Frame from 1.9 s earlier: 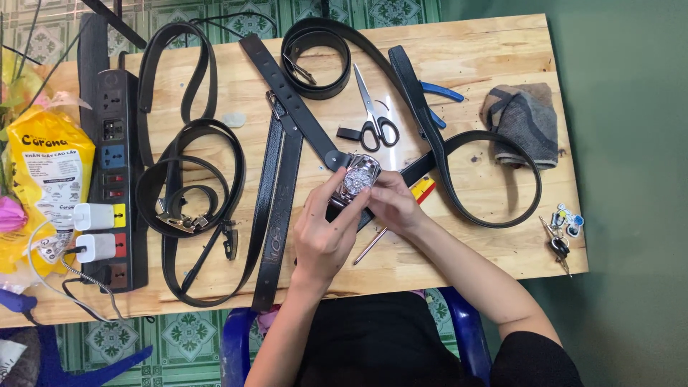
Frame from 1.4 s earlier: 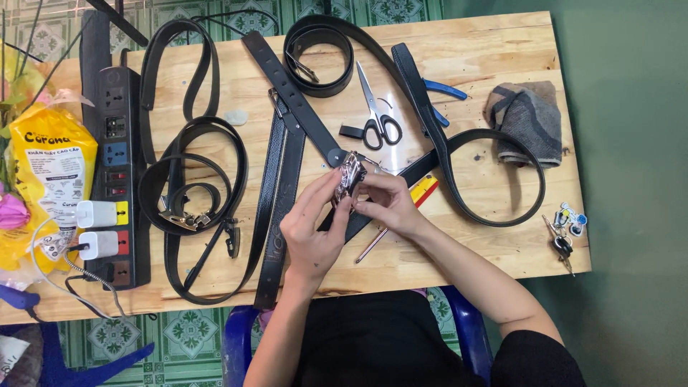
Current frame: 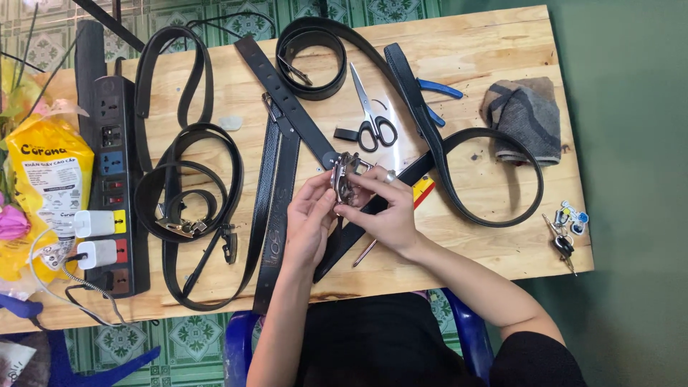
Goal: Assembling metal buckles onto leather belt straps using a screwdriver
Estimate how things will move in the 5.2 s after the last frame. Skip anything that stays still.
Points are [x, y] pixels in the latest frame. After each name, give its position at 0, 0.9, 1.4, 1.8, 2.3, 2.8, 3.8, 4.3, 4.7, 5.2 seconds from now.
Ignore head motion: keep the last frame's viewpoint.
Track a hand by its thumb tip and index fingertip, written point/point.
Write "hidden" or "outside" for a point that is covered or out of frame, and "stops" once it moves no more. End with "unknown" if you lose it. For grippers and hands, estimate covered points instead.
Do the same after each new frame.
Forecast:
left hand: [332, 192]/[332, 173] [351, 197]/[326, 169] [347, 197]/[327, 175] [348, 196]/[330, 203] [344, 196]/[336, 186] [343, 196]/[339, 186] [344, 192]/[329, 179] [349, 197]/[325, 175] [352, 200]/[330, 188] [351, 198]/[329, 166]

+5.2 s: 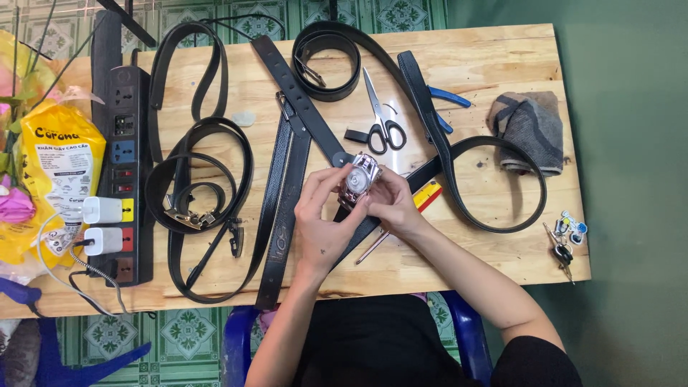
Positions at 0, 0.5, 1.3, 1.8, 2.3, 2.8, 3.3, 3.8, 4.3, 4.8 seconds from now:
left hand: [367, 195]/[347, 163] [367, 196]/[334, 220] [366, 194]/[338, 217] [366, 192]/[337, 186] [365, 192]/[324, 159] [367, 193]/[302, 157] [367, 193]/[335, 165] [367, 193]/[350, 164] [368, 192]/[348, 164] [369, 194]/[350, 207]

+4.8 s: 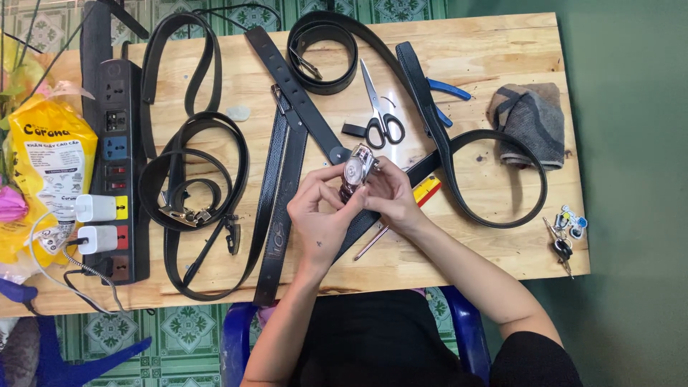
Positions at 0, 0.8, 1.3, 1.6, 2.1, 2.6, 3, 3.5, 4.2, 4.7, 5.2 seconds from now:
black leather belt with ornate silver buckle: [429, 162] [428, 162] [429, 162] [430, 163] [430, 161] [430, 162] [431, 162] [432, 162] [437, 160] [435, 160] [446, 180]
left hand: [364, 190]/[345, 204] [363, 187]/[352, 165] [364, 188]/[338, 150] [363, 188]/[342, 164] [366, 187]/[343, 186] [366, 188]/[345, 157] [366, 188]/[354, 154] [368, 186]/[350, 154] [372, 188]/[347, 211] [372, 187]/[283, 155] [391, 230]/[333, 151]
right hand: [357, 201]/[365, 170] [360, 200]/[367, 172] [362, 201]/[366, 172] [360, 202]/[365, 172] [361, 202]/[368, 170] [361, 201]/[368, 173] [361, 202]/[368, 173] [360, 201]/[367, 172] [362, 196]/[374, 168] [364, 198]/[373, 169] [368, 183]/[380, 147]

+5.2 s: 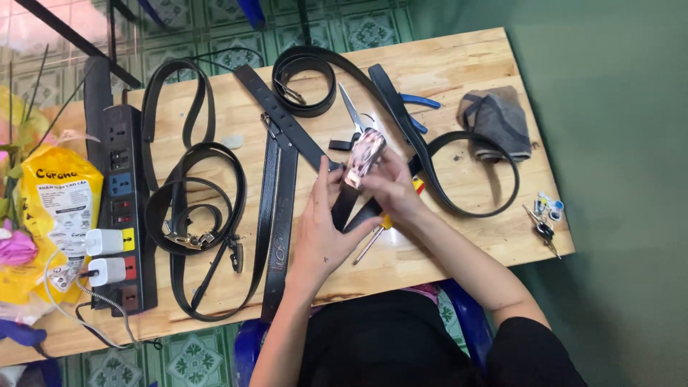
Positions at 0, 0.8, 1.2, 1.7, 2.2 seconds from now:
black leather belt with ornate silver buckle: [419, 161] [470, 220] [461, 218] [450, 174] [450, 174]
left hand: [382, 219]/[323, 155] [372, 242]/[381, 221] [354, 238]/[359, 228] [339, 192]/[343, 170] [288, 150]/[264, 124]
right hand: [358, 181]/[364, 149] [576, 71]/[558, 90] [489, 85]/[499, 82] [368, 140]/[365, 115] [332, 139]/[328, 139]

